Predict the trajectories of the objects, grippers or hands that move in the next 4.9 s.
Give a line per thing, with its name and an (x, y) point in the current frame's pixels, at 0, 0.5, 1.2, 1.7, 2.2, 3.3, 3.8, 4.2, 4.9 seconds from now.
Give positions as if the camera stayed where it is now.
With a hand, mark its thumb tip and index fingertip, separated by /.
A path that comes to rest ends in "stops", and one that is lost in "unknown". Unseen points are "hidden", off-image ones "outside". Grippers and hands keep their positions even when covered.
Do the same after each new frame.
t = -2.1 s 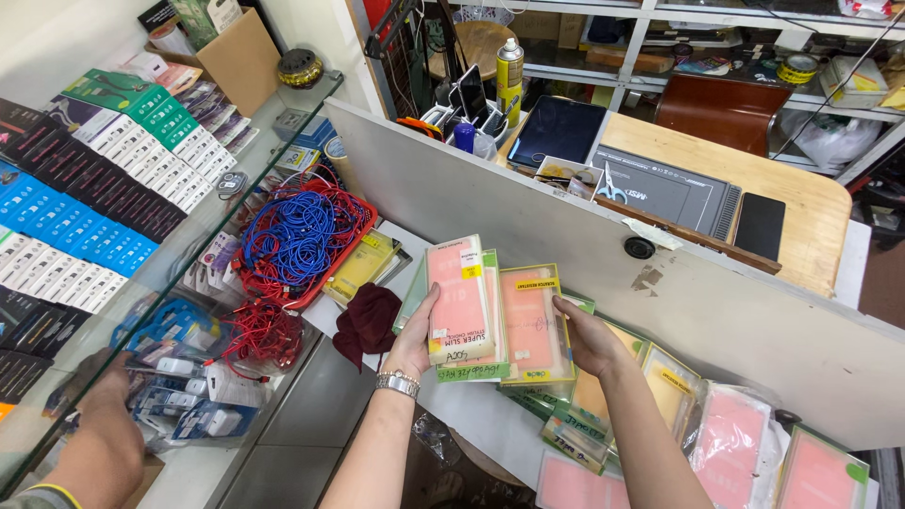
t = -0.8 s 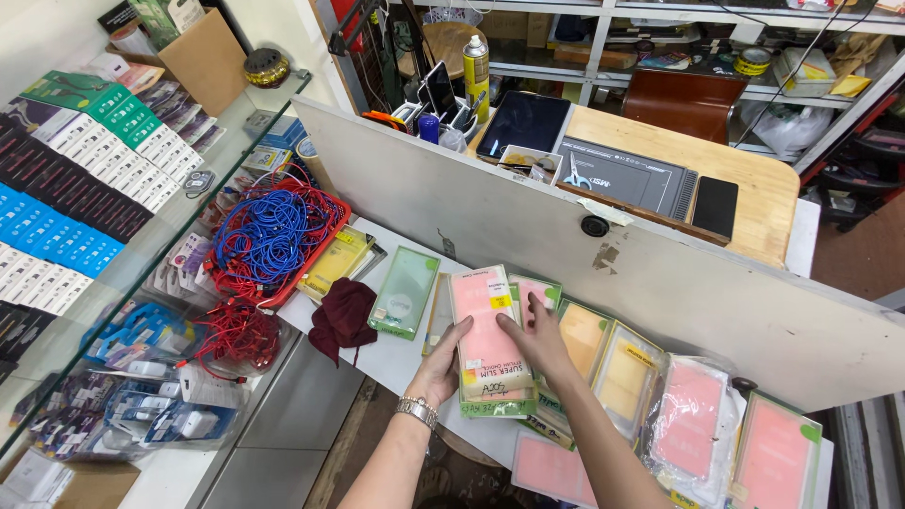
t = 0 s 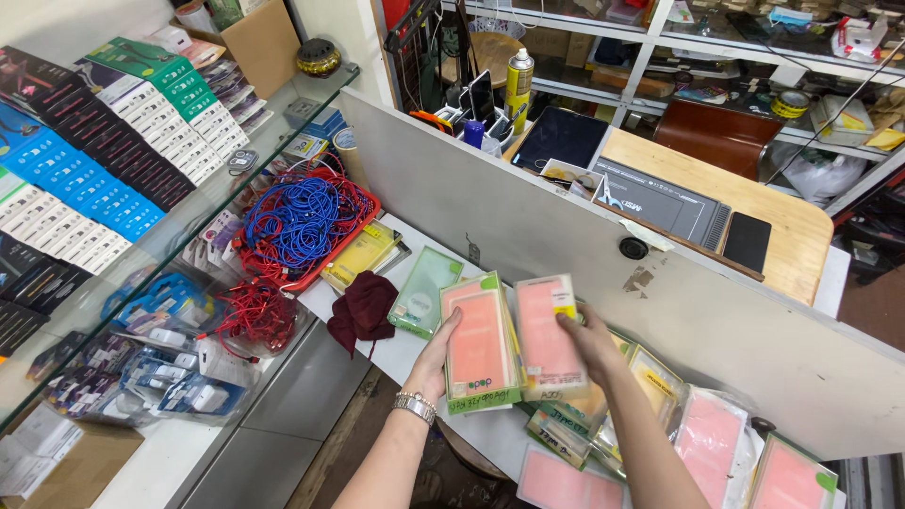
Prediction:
stack of packaged pink phone cases: (488, 342) (494, 338) (529, 351) (541, 338) (549, 352) (524, 346) (589, 432) outside outside
left hand: (458, 310)/(477, 314) (481, 302)/(500, 313) (519, 309)/(536, 320) (519, 319)/(524, 332) (528, 332)/(535, 339) (507, 321)/(523, 325) (561, 398)/(576, 399) (686, 485)/(680, 477) outside
right hand: (562, 313)/(566, 304) (526, 302)/(540, 289) (552, 290)/(554, 286) (560, 322)/(557, 327) (576, 344)/(579, 343) (538, 407)/(556, 349) outside/(630, 451) outside outside

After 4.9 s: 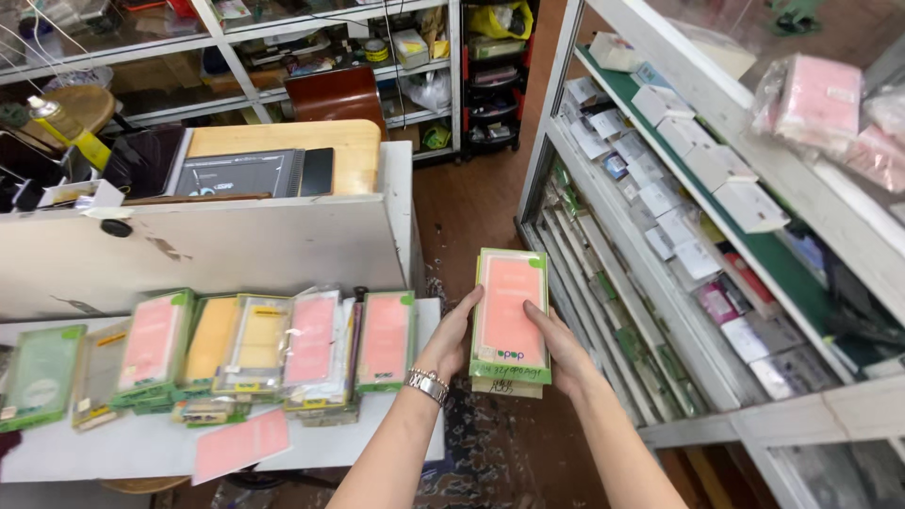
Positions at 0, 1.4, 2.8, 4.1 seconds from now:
stack of packaged pink phone cases: (511, 317) (550, 240) (580, 209) hidden
left hand: (479, 289)/(501, 297) (526, 240)/(513, 247) (572, 217)/(576, 215) (491, 238)/(497, 233)
right hand: (529, 301)/(524, 296) (556, 243)/(553, 245) (587, 224)/(589, 222) (525, 235)/(517, 232)

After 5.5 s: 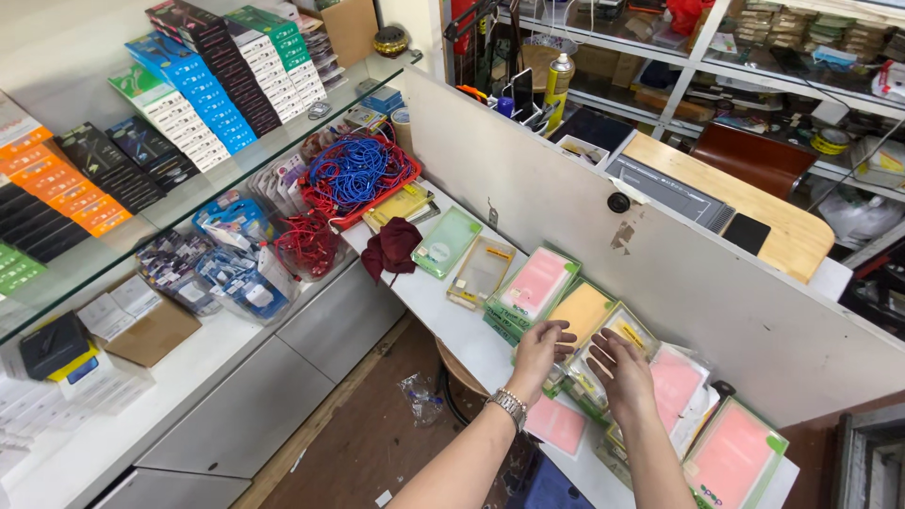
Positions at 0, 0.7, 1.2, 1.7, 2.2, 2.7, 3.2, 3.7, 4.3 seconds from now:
clear phone case box with yellow trim: (481, 271) (481, 271) (489, 271) (489, 227) (490, 211) (495, 209) (508, 217) (530, 238) (525, 243)
green phone case box: (447, 242) (447, 242) (447, 242) (447, 242) (447, 232) (457, 238) (467, 242) (491, 246) (481, 229)
left hand: (555, 330)/(567, 326) (465, 256)/(463, 254) (468, 268)/(463, 268) (464, 218)/(467, 229) (436, 227)/(421, 224) (439, 236)/(435, 239) (458, 239)/(457, 252) (479, 237)/(477, 257) (472, 227)/(474, 233)
right hand: (614, 343)/(604, 333) (522, 261)/(519, 266) (490, 267)/(511, 276) (510, 229)/(516, 232) (509, 210)/(518, 210) (512, 212)/(521, 213) (525, 224)/(526, 225) (546, 245)/(553, 248) (545, 249)/(549, 250)

